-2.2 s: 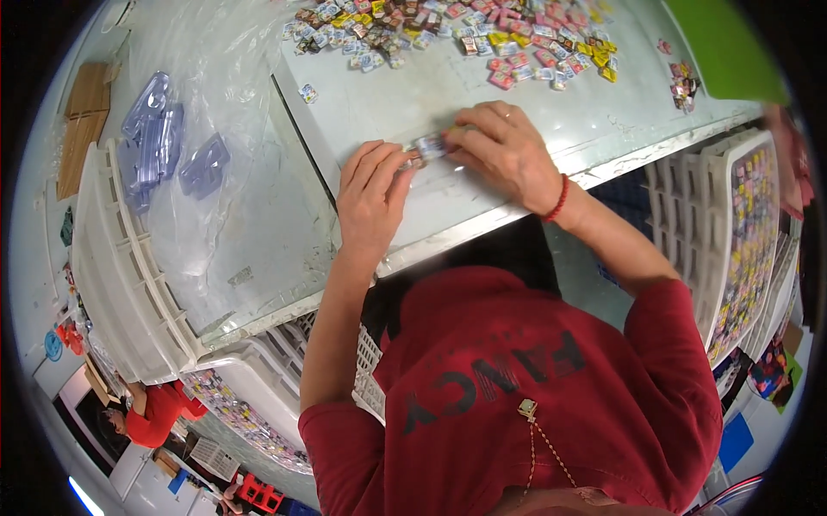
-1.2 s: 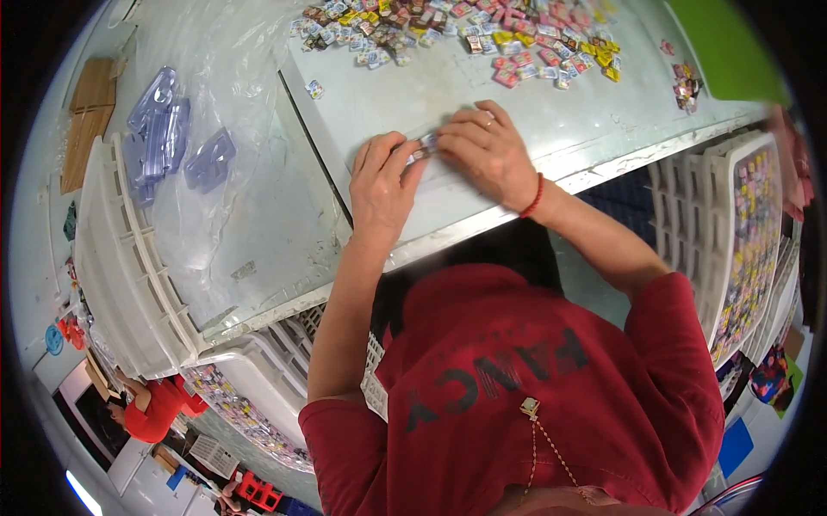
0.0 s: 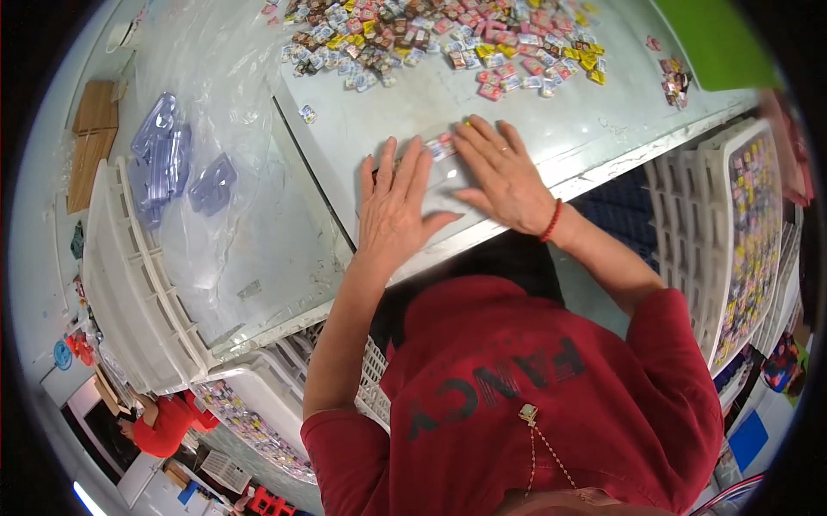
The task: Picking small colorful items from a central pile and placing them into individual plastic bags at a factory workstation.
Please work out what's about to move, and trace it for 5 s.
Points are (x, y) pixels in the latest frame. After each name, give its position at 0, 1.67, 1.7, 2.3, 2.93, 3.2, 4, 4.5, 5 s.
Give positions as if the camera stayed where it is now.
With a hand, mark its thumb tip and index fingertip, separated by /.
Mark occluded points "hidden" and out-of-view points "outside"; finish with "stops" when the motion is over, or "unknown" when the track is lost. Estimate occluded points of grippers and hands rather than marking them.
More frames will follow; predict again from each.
clear plastic blister tray with colorful items: (439, 151) hidden hidden (416, 160) (412, 161) (412, 159) (427, 164) (435, 167) (422, 153)
left hand: (451, 215)/(427, 153) (452, 188)/(443, 144) (453, 188)/(442, 144) (396, 184)/(386, 166) (376, 178)/(369, 169) (374, 180)/(368, 172) (440, 201)/(427, 150) unknown
right hand: (458, 192)/(457, 133) (463, 154)/(451, 132) (464, 154)/(451, 131) (457, 156)/(451, 131) (453, 155)/(448, 132) (453, 158)/(448, 134) (451, 170)/(442, 136) (447, 196)/(436, 142) (518, 118)/(513, 95)

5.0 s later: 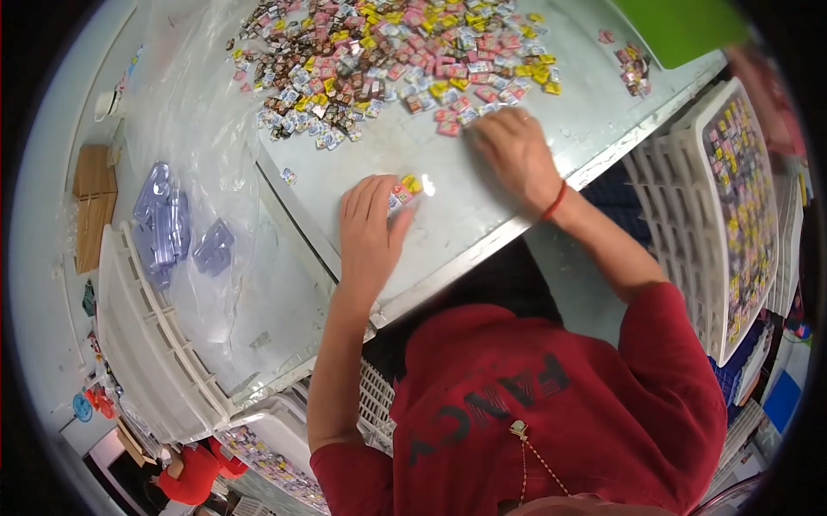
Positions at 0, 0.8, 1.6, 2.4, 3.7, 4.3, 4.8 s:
small pink packet: hidden (433, 147) (425, 152) (379, 147) (420, 153) hidden hidden
small brown packet: hidden hidden hidden hidden (436, 149) (430, 146) (361, 181)
left hand: (421, 218)/(398, 181) (433, 154)/(430, 144) (431, 160)/(425, 146) (383, 154)/(376, 140) (429, 166)/(422, 133) (430, 156)/(428, 141) (358, 189)/(350, 177)
right hand: (480, 149)/(470, 128) (479, 124)/(476, 108) (436, 97)/(438, 85) (380, 97)/(383, 85) (485, 152)/(488, 120) (469, 136)/(469, 118) (448, 111)/(455, 97)

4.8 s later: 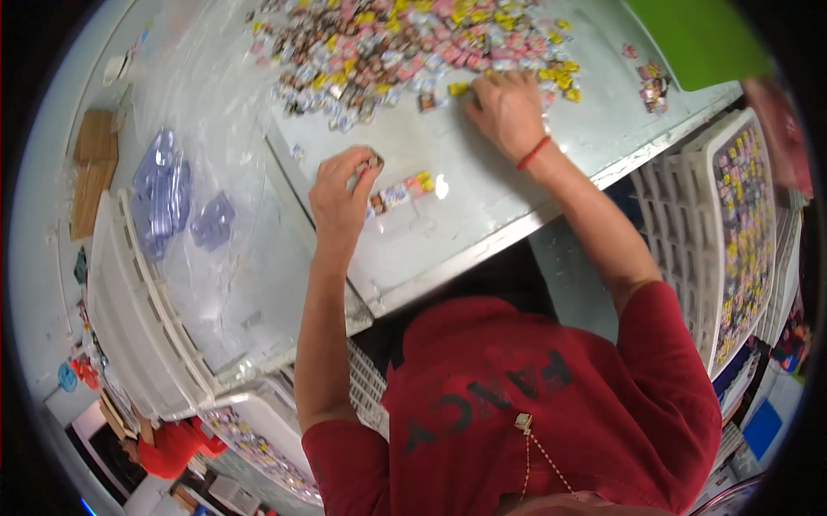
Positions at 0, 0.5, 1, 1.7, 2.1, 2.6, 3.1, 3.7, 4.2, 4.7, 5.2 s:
small brown packet: (373, 161) hidden hidden hidden hidden hidden (404, 213) stops
left hand: (370, 169)/(363, 156) (393, 225)/(388, 208) (401, 224)/(400, 209) (413, 233)/(404, 212) (432, 258)/(400, 209) (432, 259)/(402, 208) (402, 253)/(350, 209) (405, 242)/(360, 203) (410, 235)/(372, 198) stops
right hand: (469, 101)/(478, 88) (433, 217)/(420, 203) (426, 216)/(412, 201) (432, 224)/(420, 210) (431, 233)/(415, 208) (435, 230)/(420, 213) (445, 219)/(430, 193) (418, 204)/(408, 185) (402, 201)/(404, 195) (401, 204)/(392, 194) (398, 201)/(384, 186)

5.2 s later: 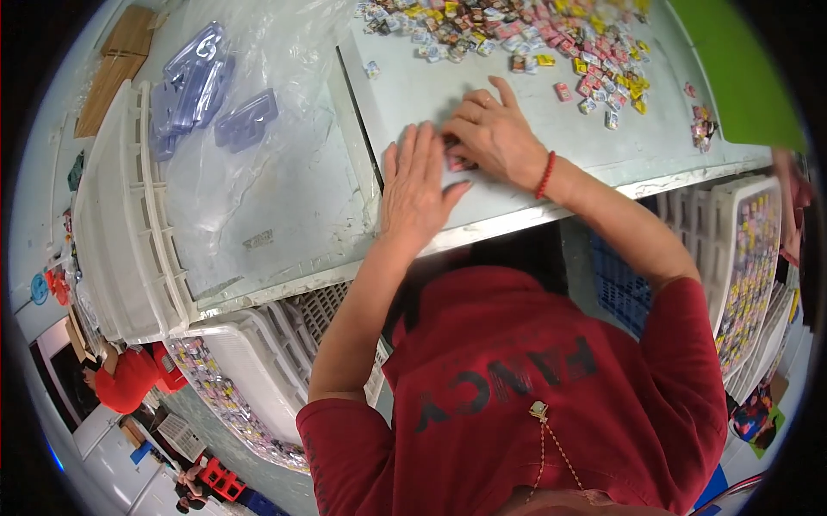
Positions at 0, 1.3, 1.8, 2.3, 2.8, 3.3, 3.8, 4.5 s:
clear plastic blister tray with colorful items: (452, 151) (450, 152) (453, 151) (451, 153) (455, 153) (463, 149) (462, 148) (468, 135)
left hand: (463, 186)/(436, 140) (464, 185)/(436, 139) (464, 185)/(436, 139) (460, 184)/(434, 135) (460, 183)/(439, 135) (461, 182)/(453, 135) (459, 174)/(454, 137) (467, 188)/(448, 129)
right hand: (457, 150)/(449, 130) (455, 147)/(454, 137) (452, 136)/(451, 128) (450, 136)/(454, 130) (459, 138)/(456, 127) (481, 155)/(469, 138) (478, 156)/(469, 139) (512, 132)/(507, 106)

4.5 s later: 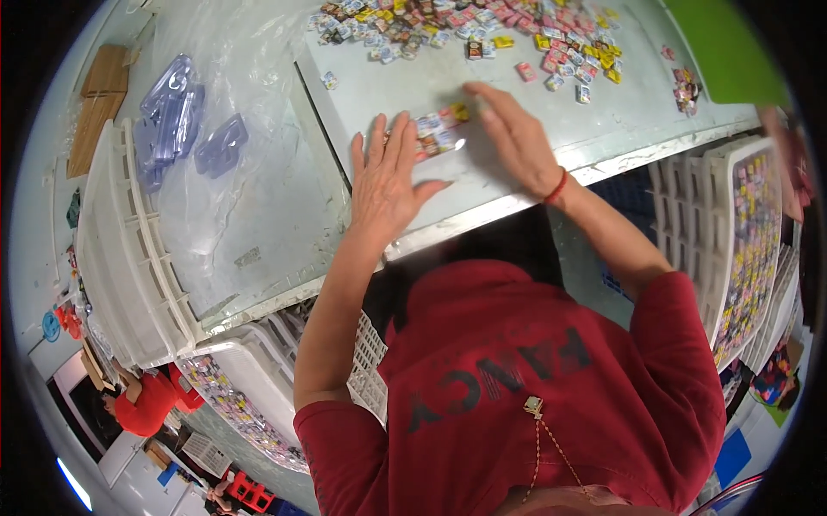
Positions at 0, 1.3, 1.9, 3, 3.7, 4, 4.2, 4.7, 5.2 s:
clear plastic blister tray with colorful items: (433, 132) (378, 180) (286, 213) stops
empty clear plastic blister tray: hidden (221, 147) (216, 149) (460, 139) (454, 132) stops
left hand: (442, 184)/(414, 128) (352, 170)/(350, 162) (251, 164)/(243, 159) (450, 162)/(449, 177) (392, 85)/(375, 66) (390, 99)/(366, 83) (386, 100)/(366, 86) (401, 97)/(387, 74) (409, 79)/(403, 58)
right hand: (478, 122)/(470, 96) (387, 213)/(385, 216) (330, 277)/(332, 274) (489, 118)/(483, 106) (439, 70)/(425, 51) (467, 66)/(457, 46) (466, 70)/(456, 50) (450, 73)/(439, 49) (432, 76)/(424, 50)

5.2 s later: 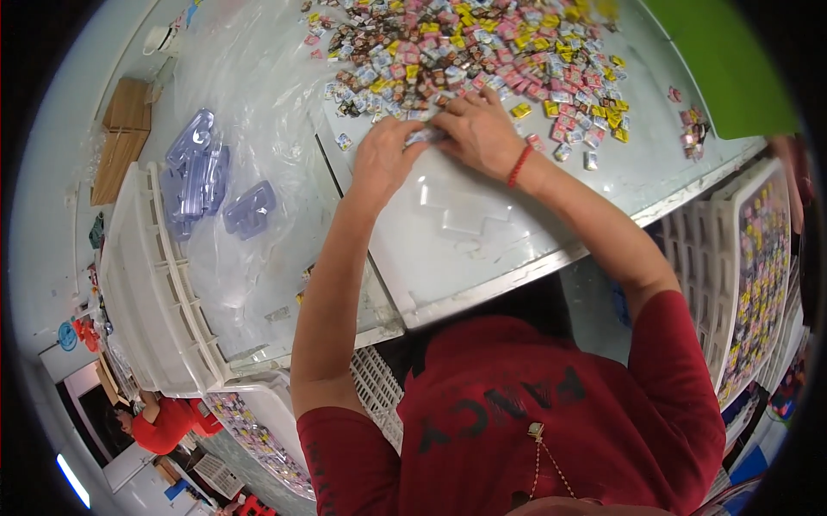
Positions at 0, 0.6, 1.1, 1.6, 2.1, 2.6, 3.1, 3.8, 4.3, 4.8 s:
small blue and white packet: (399, 155) (395, 156) (397, 150) (386, 174) (389, 173) (389, 173) (389, 173) (399, 162) stops
small blue and white packet: (419, 135) (409, 147) (412, 144) (398, 165) (400, 161) (400, 161) (400, 161) (409, 153) stops
small dark brown packet: hidden (459, 140) (449, 155) (416, 155) stops
small yellow packet: hidden hidden hidden (521, 110) (521, 110) (521, 110) (474, 148) hidden hidden (470, 149)
small pink packet: hidden hidden hidden (533, 142) (531, 142) (524, 140) (496, 140) (457, 142) (451, 137) (444, 141)
left hand: (423, 148)/(416, 126) (402, 172)/(402, 138) (411, 159)/(414, 131) (400, 173)/(393, 153) (499, 137)/(501, 125) (488, 130)/(490, 118) (368, 158)/(358, 137) (407, 169)/(399, 141) (398, 161)/(382, 147) (433, 161)/(418, 125)
right hand: (445, 145)/(436, 119) (474, 147)/(462, 124) (466, 164)/(458, 139) (427, 165)/(419, 144) (529, 149)/(532, 134) (526, 150)/(525, 130) (485, 156)/(481, 136) (459, 147)/(449, 126) (452, 147)/(441, 127) (470, 123)/(459, 106)

